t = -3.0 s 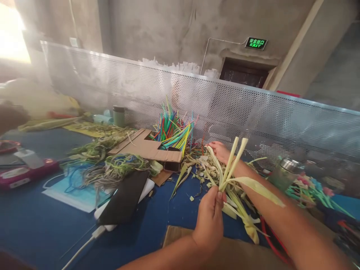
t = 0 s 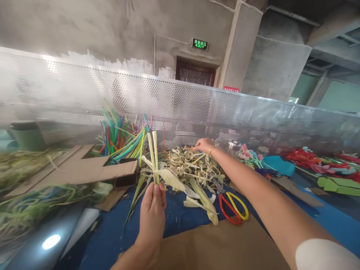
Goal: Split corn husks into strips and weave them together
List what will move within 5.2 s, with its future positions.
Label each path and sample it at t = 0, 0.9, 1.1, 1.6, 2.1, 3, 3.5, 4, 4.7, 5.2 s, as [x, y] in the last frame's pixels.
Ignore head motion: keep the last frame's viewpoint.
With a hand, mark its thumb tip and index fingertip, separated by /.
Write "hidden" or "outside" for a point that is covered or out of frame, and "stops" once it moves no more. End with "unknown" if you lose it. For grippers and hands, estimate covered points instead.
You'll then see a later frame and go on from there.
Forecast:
pale corn husk bundle: [156, 173] [153, 172] [152, 171] [127, 157] [177, 162] [189, 175] [186, 176] [182, 176] [174, 182] [172, 179]
thin dark thread: hidden hidden [193, 129] [200, 121] [181, 153] [186, 185] [183, 188] [178, 187] [174, 187] [178, 178]
left hand: [163, 184]/[164, 192] [157, 182]/[161, 192] [157, 181]/[160, 190] [143, 165]/[144, 171] [180, 175]/[182, 178] [189, 188]/[185, 196] [179, 195]/[185, 198] [180, 191]/[180, 195] [169, 198]/[168, 207] [152, 200]/[154, 208]
right hand: [195, 149]/[197, 148] [199, 147]/[200, 145] [195, 126]/[194, 129] [202, 104]/[203, 106] [185, 133]/[185, 138] [181, 186]/[180, 195] [180, 186]/[182, 190] [179, 187]/[179, 194] [177, 182]/[176, 186] [190, 175]/[191, 175]

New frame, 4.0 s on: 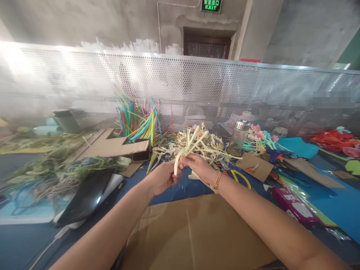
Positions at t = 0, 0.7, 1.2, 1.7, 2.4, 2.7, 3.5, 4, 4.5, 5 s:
pale corn husk bundle: [184, 151] [178, 157] [175, 154] [184, 158] [175, 145] [177, 148] [176, 149] [180, 164] [162, 149] [158, 146]
thin dark thread: [181, 160] [178, 161] [179, 153] [174, 148] [174, 154] [175, 156] [173, 162] [178, 163] [173, 150] [165, 153]
left hand: [183, 164]/[182, 168] [173, 169]/[173, 176] [157, 169]/[160, 176] [177, 162]/[172, 166] [178, 158]/[176, 164] [176, 160]/[177, 165] [169, 162]/[169, 169] [166, 172]/[162, 181] [165, 153]/[163, 159] [162, 152]/[163, 158]
right hand: [180, 160]/[181, 167] [179, 156]/[179, 160] [190, 150]/[192, 150] [172, 140]/[172, 141] [173, 151]/[176, 163] [176, 152]/[172, 158] [175, 162]/[176, 167] [185, 155]/[185, 155] unknown

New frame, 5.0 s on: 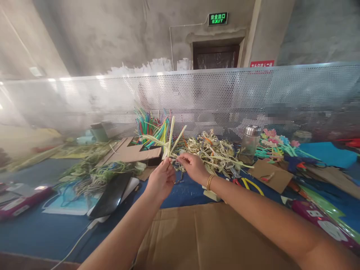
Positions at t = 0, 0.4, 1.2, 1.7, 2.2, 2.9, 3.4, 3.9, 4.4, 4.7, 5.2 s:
pale corn husk bundle: [168, 152] [173, 158] [153, 147] [169, 151] [171, 154] [186, 160] [194, 174] [192, 200] [192, 197] stops
thin dark thread: [174, 159] [175, 163] [176, 158] [170, 157] [173, 160] [182, 170] [185, 184] [191, 203] [194, 202] stops
left hand: [171, 159]/[171, 164] [172, 166]/[173, 170] [157, 153]/[157, 156] [172, 155]/[171, 160] [171, 158]/[172, 163] [179, 173]/[179, 168] [181, 190]/[180, 195] [191, 196]/[191, 207] [195, 212]/[193, 212] [195, 208]/[191, 213] [195, 209]/[190, 213]
right hand: [177, 160]/[176, 164] [178, 164]/[180, 168] [195, 162]/[194, 165] [173, 160]/[168, 157] [174, 160]/[171, 161] [179, 164]/[184, 170] [191, 185]/[202, 185] unknown

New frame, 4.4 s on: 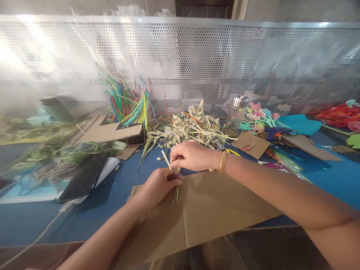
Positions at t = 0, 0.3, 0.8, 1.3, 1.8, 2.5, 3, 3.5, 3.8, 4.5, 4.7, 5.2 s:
thin dark thread: [178, 173] [180, 172] [178, 172] [183, 179] [179, 179] [177, 179] [179, 175] [177, 172] stops
left hand: [181, 182]/[179, 182] [180, 179]/[177, 183] [180, 180]/[175, 184] [181, 180]/[177, 181] [180, 181]/[173, 179] [179, 183]/[173, 179] [174, 176]/[179, 177] [172, 173]/[176, 173] stops
right hand: [175, 164]/[175, 167] [180, 167]/[184, 169] [182, 170]/[182, 174] [190, 193]/[192, 193] [184, 180]/[187, 184] [181, 180]/[180, 182] [183, 183]/[182, 185] [182, 173]/[178, 173] [185, 176]/[180, 176] [185, 171]/[182, 173] [185, 170]/[182, 170] [188, 167]/[186, 171]

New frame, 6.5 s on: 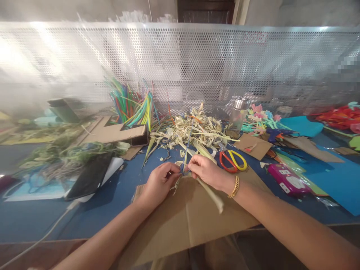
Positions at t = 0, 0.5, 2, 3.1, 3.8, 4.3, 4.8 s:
right hand: [189, 167]/[191, 170] [201, 175]/[199, 181] [191, 177]/[190, 178] [182, 177]/[183, 185] [181, 174]/[184, 181] stops

